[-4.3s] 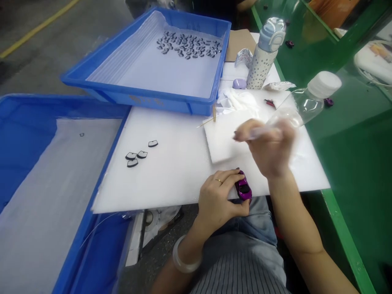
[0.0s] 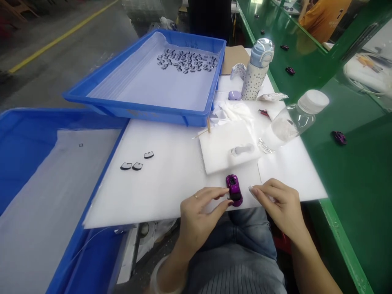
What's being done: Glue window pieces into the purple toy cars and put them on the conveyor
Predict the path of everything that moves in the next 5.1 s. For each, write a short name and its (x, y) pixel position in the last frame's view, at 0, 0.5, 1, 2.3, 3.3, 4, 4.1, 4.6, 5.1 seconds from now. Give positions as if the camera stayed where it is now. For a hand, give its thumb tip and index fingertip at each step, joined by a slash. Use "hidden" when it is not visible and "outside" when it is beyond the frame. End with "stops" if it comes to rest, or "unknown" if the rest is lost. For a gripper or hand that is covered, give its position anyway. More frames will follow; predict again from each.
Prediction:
purple toy car: (234, 189) (234, 189) (234, 190) (346, 244) stops
purple toy car: (339, 137) (339, 137) (339, 137) (339, 137) (233, 198) stops
clear glue syringe: (243, 149) (243, 149) (243, 149) (243, 149) (241, 153) (299, 196) (280, 187) (273, 184) (274, 201)
small white wipe: (252, 189) (244, 195) (244, 196) (286, 170) stops
left hand: (231, 200)/(231, 191) (231, 195)/(234, 185) (233, 201)/(234, 185) (241, 203)/(239, 192) (239, 219)/(237, 194) (235, 207)/(235, 184) stops
right hand: (255, 192)/(249, 192) (245, 195)/(242, 194) (245, 199)/(241, 195) (361, 181)/(368, 183) (233, 154)/(235, 152) (328, 201)/(287, 211) (327, 184)/(281, 201) (311, 181)/(271, 199) (311, 214)/(272, 213)

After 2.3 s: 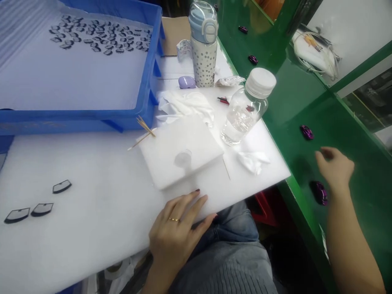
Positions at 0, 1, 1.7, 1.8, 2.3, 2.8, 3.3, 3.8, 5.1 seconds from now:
purple toy car: (306, 132) (212, 193) (212, 196) (212, 197) (211, 198) (211, 199) (211, 199) (209, 199) (206, 202)
clear glue syringe: (183, 160) (202, 151) (265, 194) (246, 186) (240, 184) (240, 209) (231, 229) hidden (203, 150)
thin wooden toothpick: (226, 167) (226, 167) (226, 167) (226, 167) (226, 167) (226, 167) (226, 167) (226, 167) (216, 207)
left hand: (211, 208)/(205, 198) (209, 227)/(200, 203) (202, 217)/(197, 191) (201, 215)/(198, 191) (201, 216)/(197, 189) (200, 216)/(199, 190) (202, 215)/(199, 191) (205, 215)/(199, 191) (211, 209)/(200, 192)
right hand: (314, 154)/(319, 153) (181, 162)/(187, 156) (281, 205)/(250, 214) (281, 181)/(244, 203) (267, 179)/(234, 202) (264, 229)/(234, 221) (261, 255)/(232, 237) unknown

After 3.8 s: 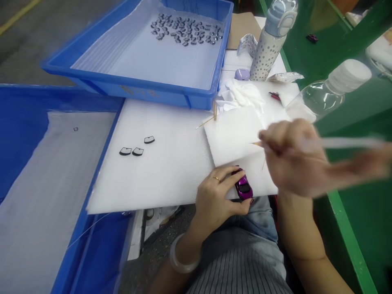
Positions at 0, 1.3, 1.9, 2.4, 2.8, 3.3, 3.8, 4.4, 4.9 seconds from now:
small white wipe: (297, 159) (297, 159) (297, 159) (307, 157) (368, 163) (357, 67) (331, 142) (383, 148) (241, 188)
clear plastic bottle with white cap: (325, 96) (325, 96) (325, 96) (325, 96) (325, 96) (308, 109) (332, 121) (319, 105) (319, 105)
thin wooden toothpick: (264, 162) (254, 192) (258, 169) (262, 171) stops
black-rimmed window piece: (149, 140) (149, 140) (149, 140) (149, 140) (154, 146) (163, 156) (228, 193) (234, 190) (234, 191)
left hand: (244, 195)/(245, 172) (250, 192)/(244, 174) (246, 194)/(244, 174) (194, 177)/(191, 160) (151, 137)/(155, 140) (166, 161)/(163, 154) (224, 194)/(229, 184) (230, 190)/(236, 182) (233, 191)/(235, 183)

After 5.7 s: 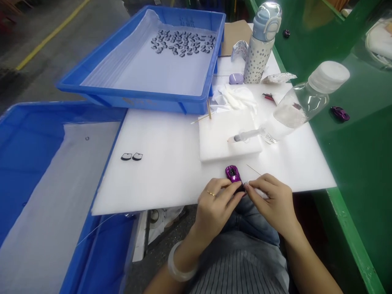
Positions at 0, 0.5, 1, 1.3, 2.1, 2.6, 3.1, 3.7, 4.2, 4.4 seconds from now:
purple toy car: (234, 176) (235, 179) (235, 181) (238, 180) (239, 180) (239, 180) (342, 178) (384, 230) stops
purple toy car: (340, 114) (340, 114) (340, 114) (340, 114) (340, 114) (340, 114) (340, 114) (363, 145) (231, 182) (224, 184)
small white wipe: (247, 186) (256, 190) (261, 172) (287, 156) (264, 172) (274, 156) stops
left hand: (239, 191)/(240, 183) (230, 185)/(235, 175) (234, 192)/(236, 177) (238, 188)/(232, 167) (248, 194)/(232, 169) (248, 194)/(232, 170) (245, 191)/(235, 175) (244, 191)/(237, 176) (227, 190)/(232, 176) (232, 193)/(232, 180)
right hand: (249, 187)/(247, 187) (246, 184)/(248, 189) (263, 176)/(263, 173) (242, 177)/(250, 165) (263, 174)/(260, 171) (285, 157)/(291, 151) (330, 187)/(348, 179) (352, 145)/(360, 141) (241, 182)/(240, 178) (253, 172)/(260, 178)

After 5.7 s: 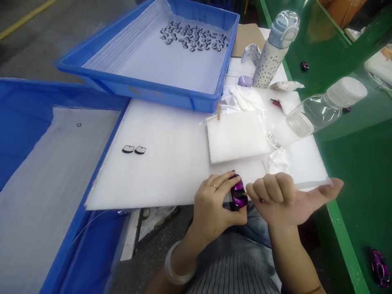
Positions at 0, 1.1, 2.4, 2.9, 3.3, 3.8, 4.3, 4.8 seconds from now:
clear glue syringe: (298, 186) (291, 192) (297, 213) (288, 225) (282, 135) (265, 135) stops
small white wipe: (279, 161) (279, 161) (279, 161) (279, 161) (277, 161) (276, 162) (338, 169) (238, 187)
left hand: (238, 201)/(241, 179) (239, 201)/(242, 179) (241, 199)/(241, 179) (246, 200)/(242, 180) (242, 199)/(241, 181) (236, 195)/(241, 177) (234, 198)/(239, 173) (235, 199)/(236, 172)
right hand: (359, 180)/(292, 202) (343, 195)/(280, 210) (364, 232)/(284, 221) (342, 244)/(279, 230) (314, 123)/(260, 152) (291, 150)/(291, 162) (355, 165)/(334, 163) (240, 193)/(236, 192)

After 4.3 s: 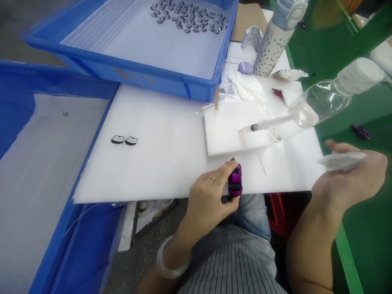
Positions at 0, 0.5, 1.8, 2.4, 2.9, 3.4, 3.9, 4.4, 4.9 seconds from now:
small white wipe: (342, 161) (236, 180) (370, 165) (374, 91) (352, 135) (379, 146) (242, 184) (279, 169) (241, 184)
clear plastic bottle with white cap: (325, 99) (325, 99) (325, 99) (317, 119) (335, 117) (335, 100) stops
black-rimmed window piece: (131, 140) (131, 140) (133, 135) (151, 151) (221, 183) (228, 188) (235, 190) (238, 190) (238, 183)
left hand: (232, 191)/(238, 165) (233, 192)/(234, 164) (130, 137)/(134, 137) (153, 155)/(146, 146) (211, 179)/(217, 169) (224, 185)/(230, 177) (230, 190)/(233, 180) (239, 193)/(236, 181) (234, 184)/(237, 172)
right hand: (360, 156)/(338, 154) (238, 185)/(234, 185) outside (369, 95)/outside outside/(385, 104) (340, 112)/(330, 90) (243, 190)/(236, 182) (281, 176)/(280, 171) (243, 184)/(242, 184)

